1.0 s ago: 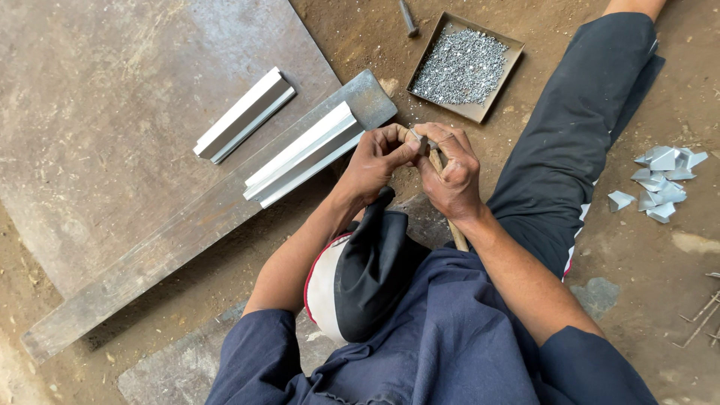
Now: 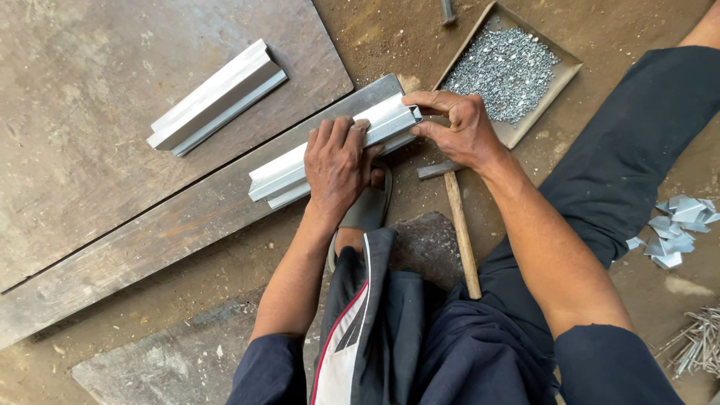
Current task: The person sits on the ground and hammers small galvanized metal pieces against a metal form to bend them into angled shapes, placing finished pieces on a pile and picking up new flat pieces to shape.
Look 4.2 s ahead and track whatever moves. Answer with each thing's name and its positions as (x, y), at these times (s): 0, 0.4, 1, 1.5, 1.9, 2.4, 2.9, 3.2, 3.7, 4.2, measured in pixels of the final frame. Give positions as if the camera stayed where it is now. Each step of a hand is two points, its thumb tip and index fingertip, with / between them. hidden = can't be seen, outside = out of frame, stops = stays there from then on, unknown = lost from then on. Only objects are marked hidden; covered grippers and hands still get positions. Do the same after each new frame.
wooden-handled hammer: (457, 214) (457, 214) (475, 193) (479, 145) (485, 133) (465, 205) (459, 224) stops
long folded galvanized metal piece: (335, 152) (333, 151) (345, 134) (343, 143) (342, 142) (339, 144) (336, 140) (334, 140) (320, 117) (316, 107)
left hand: (379, 148)/(364, 120) (380, 148)/(368, 117) (418, 112)/(416, 71) (408, 107)/(405, 68) (404, 108)/(403, 69) (404, 112)/(419, 78) (408, 107)/(417, 87) (414, 105)/(417, 83) (410, 61)/(415, 63) (399, 41)/(410, 59)
right hand: (412, 131)/(406, 102) (400, 147)/(404, 110) (459, 200)/(463, 208) (462, 149)/(474, 167) (461, 149)/(471, 169) (450, 216)/(460, 230) (489, 97)/(494, 95) (512, 88)/(509, 100) (432, 136)/(436, 125) (408, 98)/(406, 93)

